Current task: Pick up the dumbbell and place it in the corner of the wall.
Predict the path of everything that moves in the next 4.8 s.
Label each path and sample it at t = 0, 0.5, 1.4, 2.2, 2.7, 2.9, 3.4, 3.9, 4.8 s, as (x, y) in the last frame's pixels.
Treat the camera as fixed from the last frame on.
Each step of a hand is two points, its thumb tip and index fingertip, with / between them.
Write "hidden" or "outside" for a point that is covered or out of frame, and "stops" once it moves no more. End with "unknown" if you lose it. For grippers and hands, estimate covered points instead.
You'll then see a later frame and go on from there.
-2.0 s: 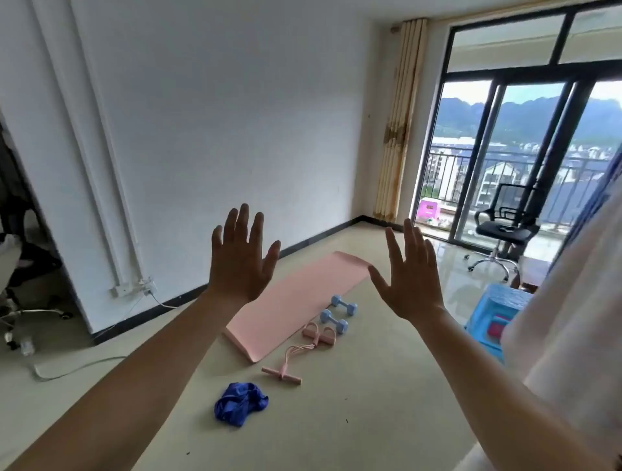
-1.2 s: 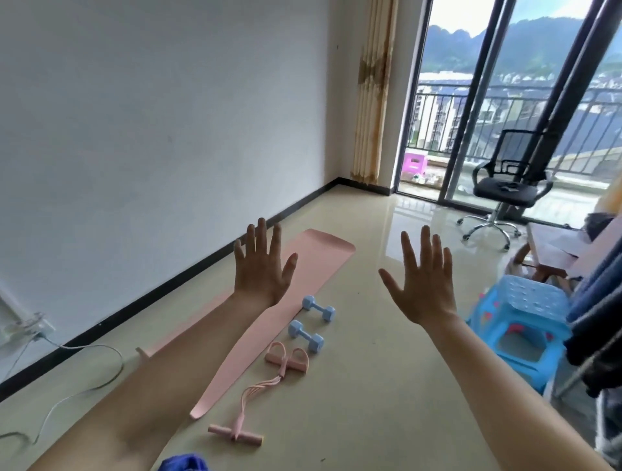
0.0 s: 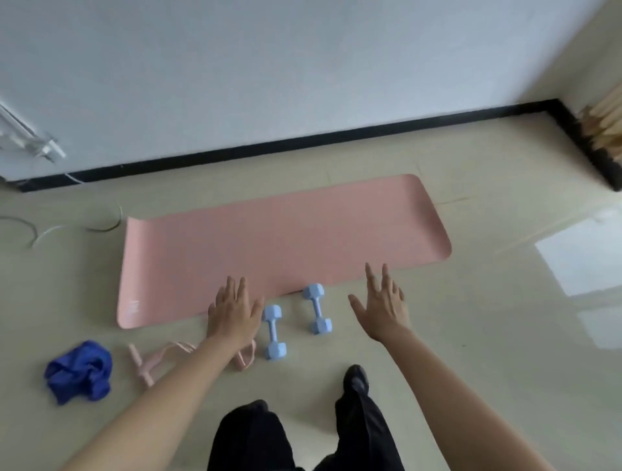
light blue dumbbell: (274, 332) (274, 332) (277, 341) (426, 243) outside outside outside outside outside
light blue dumbbell: (318, 309) (318, 309) (324, 325) (512, 272) outside outside outside outside outside
left hand: (259, 296)/(241, 277) (282, 303)/(267, 298) (281, 332)/(281, 338) (442, 229)/(437, 238) outside outside outside outside outside
right hand: (353, 292)/(373, 261) (328, 293)/(340, 277) (315, 320)/(319, 324) (494, 255)/(506, 265) outside outside outside outside outside

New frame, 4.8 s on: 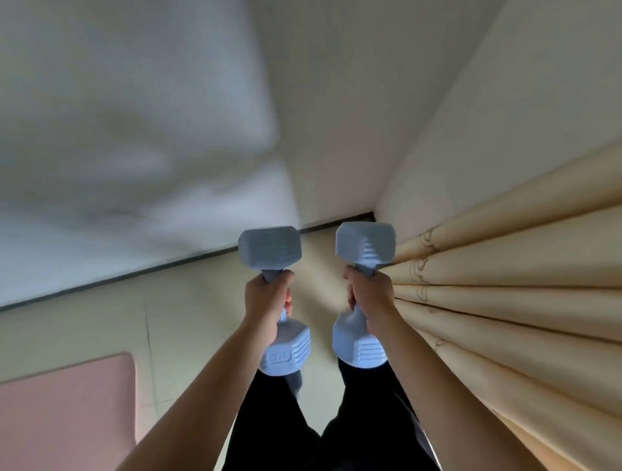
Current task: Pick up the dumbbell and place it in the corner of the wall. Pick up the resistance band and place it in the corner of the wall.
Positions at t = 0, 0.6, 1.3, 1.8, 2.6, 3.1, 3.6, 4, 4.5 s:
light blue dumbbell: (277, 300) (290, 279) (315, 258) (345, 246) (343, 246) (347, 249) (347, 249) (347, 249) hidden
light blue dumbbell: (363, 293) (344, 297) (353, 259) (381, 244) (374, 239) (373, 238) (373, 238) (373, 238) hidden
left hand: (292, 278)/(287, 286) (298, 271)/(295, 273) (318, 256)/(318, 256) (349, 245)/(347, 246) (345, 249)/(343, 246) (336, 237)/(331, 227) (247, 228)/(224, 209) unknown
right hand: (344, 275)/(348, 285) (325, 276)/(327, 281) (335, 253)/(336, 255) (363, 245)/(369, 243) (362, 243)/(365, 235) (353, 234)/(360, 225) (281, 215)/(289, 184) outside unknown

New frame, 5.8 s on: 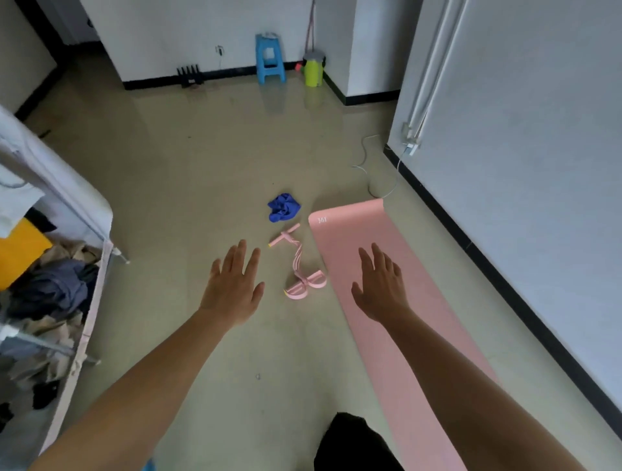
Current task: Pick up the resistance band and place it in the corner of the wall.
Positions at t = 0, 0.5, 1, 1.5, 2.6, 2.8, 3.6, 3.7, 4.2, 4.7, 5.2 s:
pink pedal resistance band: (297, 262) (297, 262) (297, 262) (297, 262) (297, 243) (305, 217) (368, 289) (389, 320) outside hidden hidden
left hand: (259, 288)/(250, 256) (276, 182)/(278, 161) (283, 160)/(294, 153) (285, 222)/(293, 219) (294, 227)/(295, 229) (301, 202)/(302, 204) (380, 246)/(391, 248) (405, 269)/(414, 274) outside unknown
right hand: (354, 284)/(365, 250) (331, 193)/(343, 177) (321, 177)/(334, 176) (292, 241)/(303, 246) (295, 253)/(308, 257) (301, 228)/(316, 234) (344, 334)/(374, 363) (361, 371)/(398, 409) outside unknown

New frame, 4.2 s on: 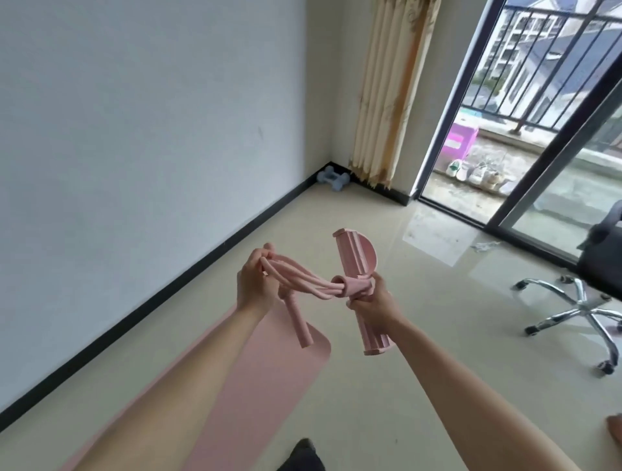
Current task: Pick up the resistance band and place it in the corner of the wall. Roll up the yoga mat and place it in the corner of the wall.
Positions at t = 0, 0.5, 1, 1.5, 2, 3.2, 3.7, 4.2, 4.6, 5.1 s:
pink pedal resistance band: (311, 282) (364, 165) (357, 128) (343, 109) (335, 129) (316, 195) (318, 196) (318, 196) (318, 196) hidden
left hand: (271, 268)/(275, 263) (341, 145)/(343, 144) (343, 109)/(347, 104) (329, 97)/(331, 94) (325, 118)/(325, 119) (303, 199)/(299, 201) (310, 176)/(304, 176) (302, 98)/(292, 97) (303, 76)/(287, 71) (348, 140)/(337, 145)
right hand: (349, 303)/(364, 277) (389, 184)/(392, 176) (377, 134)/(377, 129) (359, 111)/(359, 114) (348, 127)/(347, 131) (322, 191)/(323, 188) (324, 174)/(325, 169) (313, 98)/(310, 90) (298, 74)/(287, 63) (310, 131)/(284, 119)

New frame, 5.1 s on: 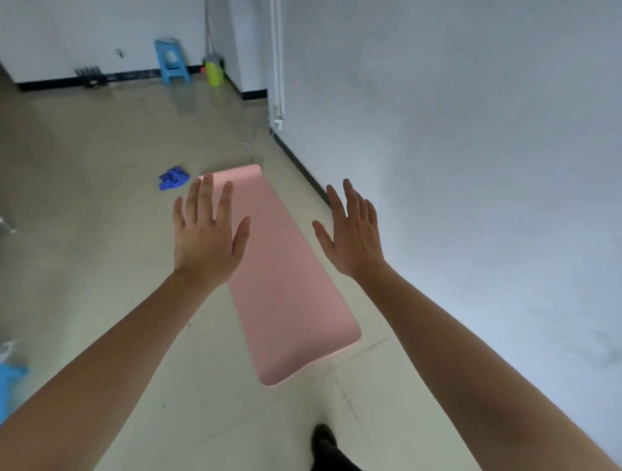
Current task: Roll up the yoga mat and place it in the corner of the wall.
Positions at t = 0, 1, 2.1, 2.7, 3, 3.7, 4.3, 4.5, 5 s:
pink yoga mat: (277, 272) (277, 272) (277, 272) (277, 272) (277, 272) (229, 193) (229, 195) (230, 197) (232, 204)
left hand: (241, 219)/(221, 189) (63, 112)/(54, 99) (121, 72)/(125, 69) (170, 92)/(177, 90) (193, 116)/(198, 118) (226, 172)/(226, 175) (234, 180)/(238, 178) (233, 184)/(239, 181) (237, 192)/(244, 193)
right hand: (318, 222)/(335, 191) (129, 118)/(142, 103) (156, 85)/(169, 82) (185, 107)/(197, 108) (193, 128)/(204, 130) (199, 177)/(205, 181) (207, 186)/(217, 189) (212, 193)/(218, 197) (216, 206)/(221, 209)

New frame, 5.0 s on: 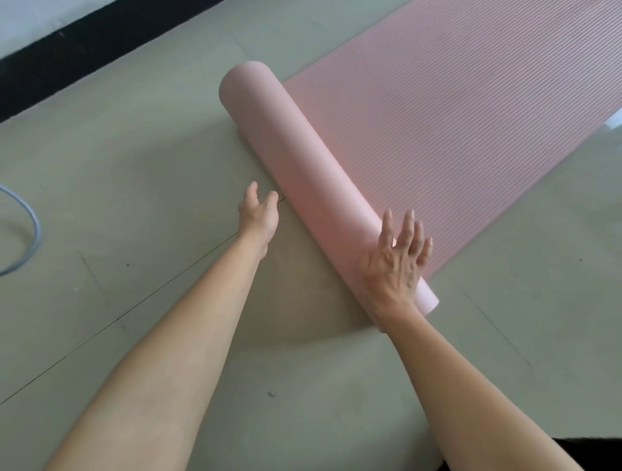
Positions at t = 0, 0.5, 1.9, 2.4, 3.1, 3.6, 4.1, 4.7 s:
pink yoga mat: (369, 170) (429, 132) (522, 56) (569, 23) outside outside outside outside
left hand: (273, 193)/(255, 183) (356, 148)/(341, 141) (501, 75)/(491, 54) (509, 75)/(515, 47) (581, 21)/(582, 3) outside outside outside
right hand: (372, 249)/(391, 215) (429, 203)/(459, 158) (598, 130)/outside (564, 100)/(594, 80) (608, 73)/outside (583, 52)/outside outside outside

